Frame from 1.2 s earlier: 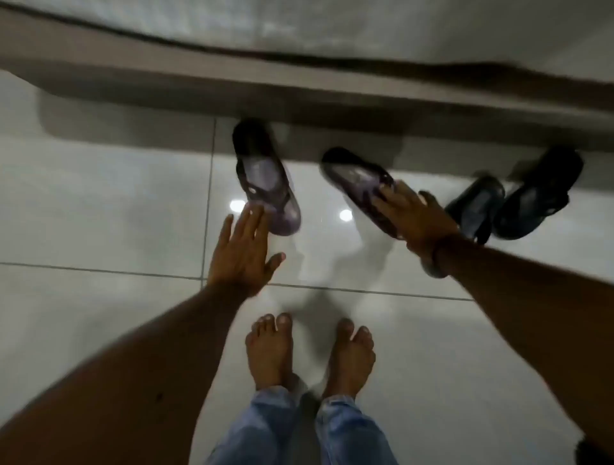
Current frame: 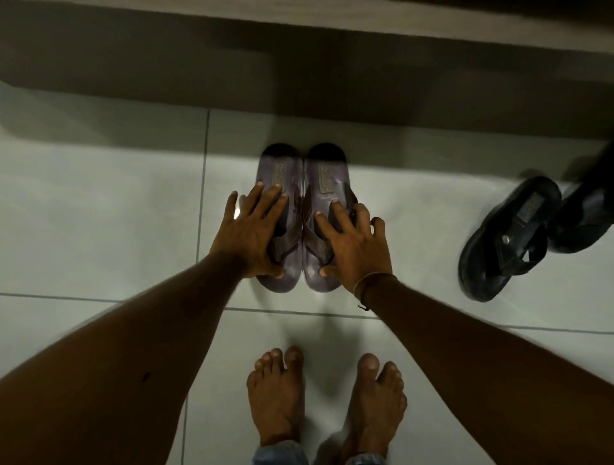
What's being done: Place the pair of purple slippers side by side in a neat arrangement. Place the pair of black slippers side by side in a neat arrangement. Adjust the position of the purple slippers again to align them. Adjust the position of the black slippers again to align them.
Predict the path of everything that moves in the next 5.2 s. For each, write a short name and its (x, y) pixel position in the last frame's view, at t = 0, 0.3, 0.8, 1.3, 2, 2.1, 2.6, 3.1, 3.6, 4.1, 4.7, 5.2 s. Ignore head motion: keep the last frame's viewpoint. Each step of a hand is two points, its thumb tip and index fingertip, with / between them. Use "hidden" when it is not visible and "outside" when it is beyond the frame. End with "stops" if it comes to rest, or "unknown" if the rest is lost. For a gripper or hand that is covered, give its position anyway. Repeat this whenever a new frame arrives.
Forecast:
purple slipper: (278, 217) (277, 217) (277, 217) (277, 217) (277, 217) (277, 217) (277, 217) (279, 222) (276, 237) (272, 232) stops
purple slipper: (327, 217) (330, 218) (330, 218) (330, 218) (330, 218) (330, 218) (330, 218) (325, 224) (321, 238) (329, 235) stops
black slipper: (508, 239) (508, 239) (508, 239) (531, 214) (552, 219) (552, 219) (552, 219) (552, 219) (552, 219) (552, 219) (552, 219) (533, 237)
black slipper: (587, 209) (587, 209) (587, 209) (591, 221) (591, 223) (591, 223) (591, 223) (591, 223) (591, 223) (591, 223) (591, 223) (563, 237)
left hand: (289, 274)/(282, 191) (326, 324)/(321, 217) (526, 302)/(564, 224) (539, 267)/(558, 184) (573, 302)/(579, 216) (531, 316)/(527, 230) (275, 273)/(252, 182) (273, 278)/(275, 193) (270, 291)/(271, 209) (331, 313)/(338, 219) (571, 280)/(585, 197) (537, 299)/(555, 223)
right hand: (323, 273)/(324, 215) (394, 315)/(420, 248) (613, 263)/outside (605, 268)/outside outside (577, 294)/(596, 215) (339, 281)/(344, 197) (326, 285)/(330, 208) (323, 299)/(325, 224) (399, 332)/(435, 234) outside (590, 293)/(599, 226)

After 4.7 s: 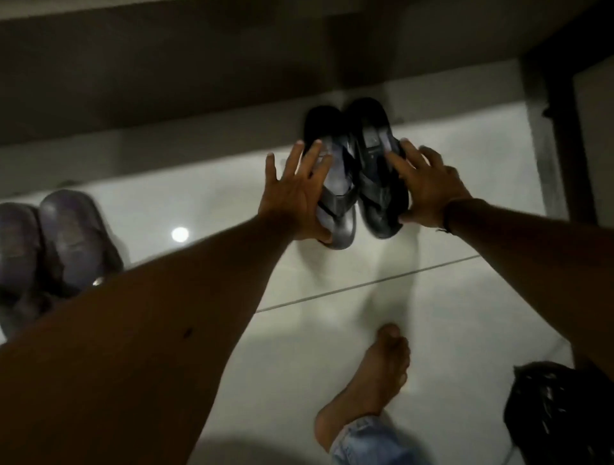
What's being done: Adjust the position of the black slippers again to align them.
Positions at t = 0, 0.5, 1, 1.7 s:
black slipper: (331, 177) (317, 202) (309, 217) (309, 220)
black slipper: (377, 168) (359, 191) (352, 204) (354, 208)
left hand: (337, 238)/(327, 152) (325, 263)/(320, 184) (317, 278)/(311, 201) (319, 283)/(311, 196)
right hand: (396, 223)/(386, 147) (372, 242)/(358, 176) (365, 258)/(350, 192) (367, 262)/(358, 185)

